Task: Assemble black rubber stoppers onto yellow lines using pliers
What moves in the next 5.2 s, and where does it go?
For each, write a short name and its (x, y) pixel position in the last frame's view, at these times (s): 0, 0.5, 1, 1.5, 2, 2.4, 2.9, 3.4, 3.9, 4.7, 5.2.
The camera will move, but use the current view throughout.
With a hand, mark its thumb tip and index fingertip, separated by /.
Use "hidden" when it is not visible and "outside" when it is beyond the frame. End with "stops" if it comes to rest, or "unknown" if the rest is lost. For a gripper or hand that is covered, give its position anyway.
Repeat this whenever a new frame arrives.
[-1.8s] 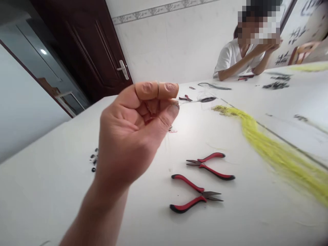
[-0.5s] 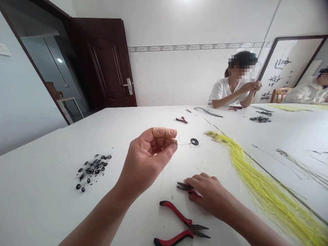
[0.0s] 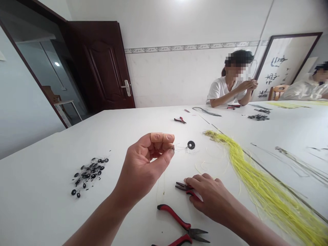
red and black flat-nose pliers: (190, 190) (214, 162) (199, 191) (204, 185) (205, 187) (199, 187) (198, 182) (200, 182) (199, 184) (198, 182) (206, 178)
yellow line with black stopper ring: (174, 148) (171, 146) (183, 156) (188, 160) (187, 163) (182, 157) (187, 160) (191, 163) (190, 163) (190, 164) (192, 162)
left hand: (173, 151)/(173, 141) (171, 149)/(172, 139) (182, 158)/(182, 148) (186, 163)/(189, 153) (186, 164)/(189, 156) (181, 158)/(182, 150) (187, 163)/(189, 155) (188, 166)/(192, 157) (188, 163)/(189, 154) (188, 164)/(190, 157) (188, 162)/(189, 154)
right hand: (195, 195)/(185, 185) (215, 156)/(199, 155) (195, 203)/(179, 188) (194, 197)/(182, 188) (196, 196)/(186, 190) (193, 201)/(183, 193) (191, 194)/(184, 190) (193, 192)/(185, 189) (193, 192)/(186, 187) (186, 186)/(183, 187) (191, 175)/(188, 182)

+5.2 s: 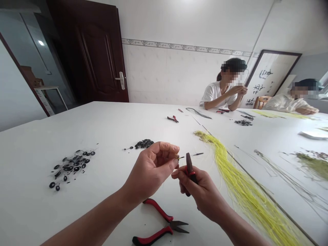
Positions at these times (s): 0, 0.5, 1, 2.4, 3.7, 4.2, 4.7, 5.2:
red and black flat-nose pliers: (191, 173) (200, 162) (198, 163) (189, 171) (186, 184) stops
yellow line with black stopper ring: (180, 158) (187, 149) (185, 149) (179, 158) (170, 154) (177, 163) stops
left hand: (176, 158)/(177, 150) (187, 241)/(205, 207) (157, 226)/(172, 204) (177, 156)/(180, 144) (169, 154)/(166, 144) (177, 162)/(172, 152) stops
right hand: (178, 170)/(175, 178) (187, 160)/(185, 165) (187, 162)/(184, 167) (178, 170)/(177, 177) (178, 173)/(180, 159) (183, 171)/(186, 157) (188, 166)/(191, 153) (184, 168)/(184, 158)

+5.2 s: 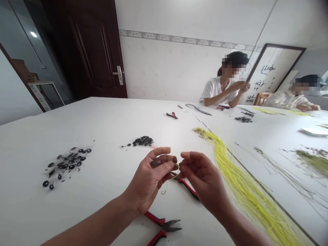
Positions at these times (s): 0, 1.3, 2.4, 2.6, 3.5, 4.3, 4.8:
yellow line with black stopper ring: (176, 164) (167, 158) (179, 170) (179, 170) (179, 171) (180, 177) (178, 170)
left hand: (173, 160)/(170, 151) (167, 153)/(164, 140) (179, 165)/(176, 152) (179, 164)/(175, 153) (179, 171)/(179, 158) (178, 180)/(180, 159) (178, 168)/(176, 152)
right hand: (183, 166)/(183, 156) (181, 168)/(180, 159) (182, 170)/(182, 159) (182, 172)/(181, 160) (184, 171)/(182, 165) (186, 174)/(189, 168) (188, 164)/(185, 159)

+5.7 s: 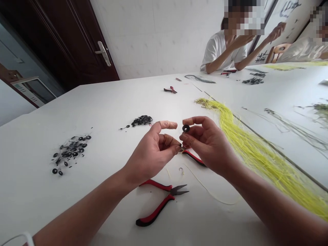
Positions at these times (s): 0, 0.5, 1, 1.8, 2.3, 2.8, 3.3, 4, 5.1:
yellow line with black stopper ring: (182, 145) (179, 141) (178, 142) (179, 139) (179, 143) (180, 140) (178, 141) (180, 143) (173, 137)
left hand: (181, 145)/(178, 128) (181, 140)/(175, 130) (180, 140)/(173, 131) (175, 139)/(174, 130) (178, 135)/(180, 132) (179, 141)/(180, 137) (180, 138)/(177, 134) (180, 142)/(174, 130) (171, 136)/(169, 127)
right hand: (183, 136)/(185, 124) (182, 142)/(183, 126) (181, 143)/(181, 127) (185, 136)/(185, 122) (180, 140)/(184, 124) (183, 135)/(188, 123) (178, 141)/(183, 127) (183, 139)/(187, 133) (194, 132)/(189, 119)

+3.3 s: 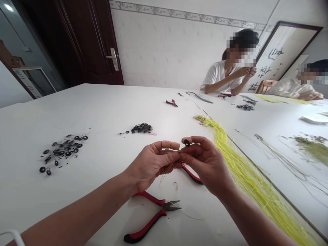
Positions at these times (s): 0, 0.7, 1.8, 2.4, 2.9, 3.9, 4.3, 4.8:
yellow line with black stopper ring: (180, 155) (181, 157) (175, 151) (181, 153) (180, 152) (169, 143) hidden hidden
left hand: (182, 153)/(179, 148) (182, 156)/(177, 144) (173, 149)/(172, 140) (181, 154)/(177, 146) (178, 150)/(178, 139) (167, 142)/(166, 131) unknown
right hand: (180, 155)/(185, 142) (185, 154)/(189, 149) (194, 149)/(190, 136) (190, 149)/(191, 133) (191, 148)/(195, 131) (190, 146)/(192, 130) (176, 153)/(177, 146) (172, 160)/(170, 157)

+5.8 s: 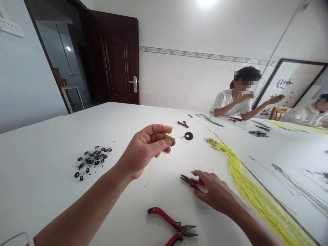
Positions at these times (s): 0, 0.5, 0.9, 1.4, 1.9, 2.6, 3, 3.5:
red and black flat-nose pliers: (196, 183) (213, 162) (198, 178) (199, 178) (200, 176) (200, 176) (199, 176) (196, 178)
yellow line with black stopper ring: (175, 140) (178, 146) (188, 158) (190, 160) (192, 162) (193, 160) (192, 161) (191, 163)
left hand: (171, 141)/(172, 132) (177, 145)/(176, 139) (187, 156)/(187, 147) (189, 159)/(190, 151) (192, 161)/(192, 153) (193, 160)/(192, 153) (193, 160)/(192, 153) (192, 162)/(191, 156)
right hand: (199, 190)/(192, 174) (210, 170)/(201, 157) (194, 188)/(187, 177) (194, 186)/(187, 177) (195, 186)/(188, 178) (196, 184)/(188, 176) (195, 185)/(188, 177) (189, 180)/(188, 186)

